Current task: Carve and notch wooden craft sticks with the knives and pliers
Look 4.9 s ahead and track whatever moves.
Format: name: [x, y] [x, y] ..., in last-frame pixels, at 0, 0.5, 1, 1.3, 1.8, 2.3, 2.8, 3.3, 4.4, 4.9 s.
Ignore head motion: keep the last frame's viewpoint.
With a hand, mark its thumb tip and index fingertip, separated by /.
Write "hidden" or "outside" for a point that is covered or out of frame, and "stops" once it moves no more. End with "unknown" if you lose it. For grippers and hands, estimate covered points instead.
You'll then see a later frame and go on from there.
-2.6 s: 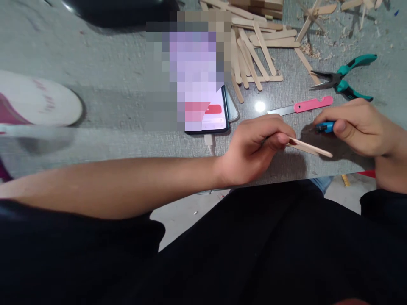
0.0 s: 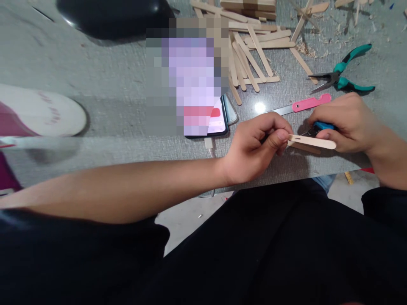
slotted wooden craft stick: [312, 141] [305, 139] [311, 150] [309, 151] [309, 159] [310, 146] [309, 136] [311, 130] [295, 104] [302, 121]
blue utility knife: [328, 127] [325, 130] [323, 132] [322, 134] [325, 137] [325, 129] [329, 121] [324, 121] [331, 113] [331, 113]
thin wooden strip: [303, 147] [303, 147] [303, 147] [303, 147] [303, 147] [303, 147] [303, 147] [303, 147] [293, 149] hidden
left hand: [302, 131]/[288, 146] [298, 128]/[283, 144] [308, 138]/[287, 151] [310, 137]/[287, 153] [308, 139]/[287, 154] [301, 133]/[285, 148] [303, 125]/[284, 142] [309, 128]/[287, 144] [292, 112]/[278, 130] [296, 125]/[281, 139]
right hand: [311, 140]/[311, 134] [303, 137]/[319, 142] [308, 146]/[332, 148] [311, 147]/[330, 147] [310, 152]/[318, 147] [311, 144]/[313, 134] [316, 133]/[313, 128] [310, 138]/[309, 130] [300, 147]/[298, 152] [299, 127]/[295, 130]

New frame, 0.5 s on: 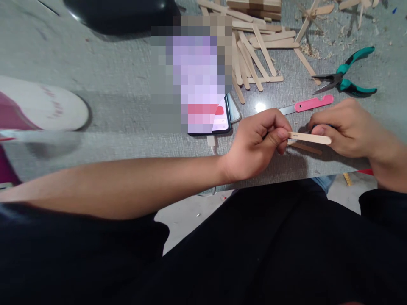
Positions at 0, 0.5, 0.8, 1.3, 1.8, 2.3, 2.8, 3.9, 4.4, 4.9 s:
slotted wooden craft stick: [308, 138] [314, 150] [313, 151] [312, 158] [313, 145] [312, 136] [314, 130] [299, 104] [305, 121] [307, 136]
blue utility knife: [328, 130] [325, 133] [324, 134] [327, 138] [327, 130] [331, 122] [326, 122] [333, 114] stops
thin wooden strip: [306, 147] [306, 147] [306, 147] [306, 147] [306, 147] [306, 147] [306, 147] [294, 149] hidden hidden
left hand: [302, 127]/[286, 143] [312, 137]/[290, 150] [314, 137]/[289, 152] [312, 139]/[289, 154] [304, 133]/[288, 147] [307, 125]/[287, 141] [313, 127]/[290, 144] [296, 111]/[281, 129] [300, 125]/[284, 139] [306, 136]/[287, 149]
right hand: [305, 136]/[320, 142] [311, 146]/[334, 149] [314, 146]/[332, 148] [312, 152]/[320, 147] [313, 144]/[315, 135] [319, 133]/[315, 128] [313, 138]/[311, 131] [302, 147]/[300, 152] [302, 127]/[297, 130] [298, 135]/[305, 138]

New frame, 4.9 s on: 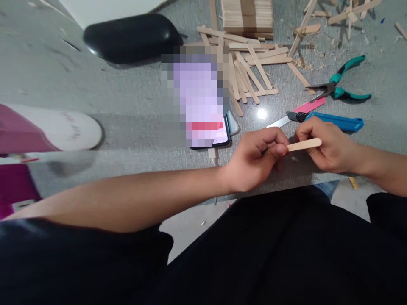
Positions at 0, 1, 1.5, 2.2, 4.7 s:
slotted wooden craft stick: [302, 146] [298, 124] [298, 135] [293, 135] [288, 144]
blue utility knife: [328, 121] [328, 121] [328, 121] [328, 121] [359, 126]
thin wooden strip: hidden [295, 139] [298, 145] [294, 145] [309, 131]
left hand: [300, 147]/[284, 159] [295, 140]/[288, 156] [295, 166]/[306, 125] [295, 160]/[301, 121] [282, 183]/[286, 151]
right hand: [294, 145]/[301, 146] [296, 138]/[294, 151] [295, 147]/[292, 163] [291, 146]/[296, 167] [338, 147]/[326, 121]

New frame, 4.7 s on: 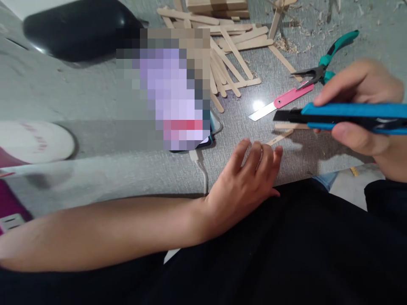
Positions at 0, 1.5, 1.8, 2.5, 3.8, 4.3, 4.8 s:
blue utility knife: [347, 118] [349, 123] [341, 119] [336, 118] [340, 138] [339, 149] hidden
left hand: [275, 178]/[276, 146] [278, 186]/[286, 139] [281, 184]/[294, 141] unknown
right hand: [323, 144]/[312, 113] [293, 169]/[285, 148] [357, 203]/[314, 163] unknown

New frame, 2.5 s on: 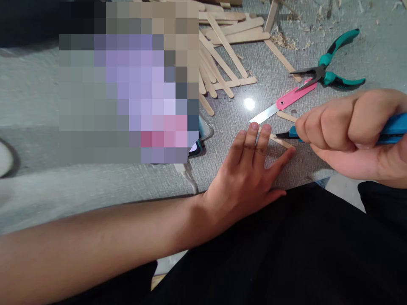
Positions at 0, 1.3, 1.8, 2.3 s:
blue utility knife: [353, 130] [349, 147] [346, 155] hidden

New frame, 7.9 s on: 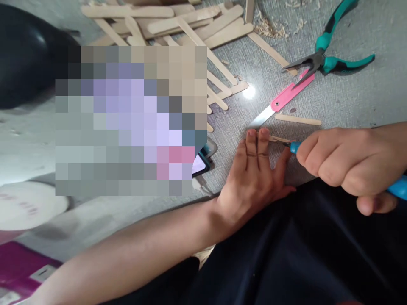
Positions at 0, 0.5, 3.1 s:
blue utility knife: [350, 157] [369, 156] hidden
left hand: [295, 182]/[288, 141] [293, 183]/[288, 138] [295, 181]/[274, 157]

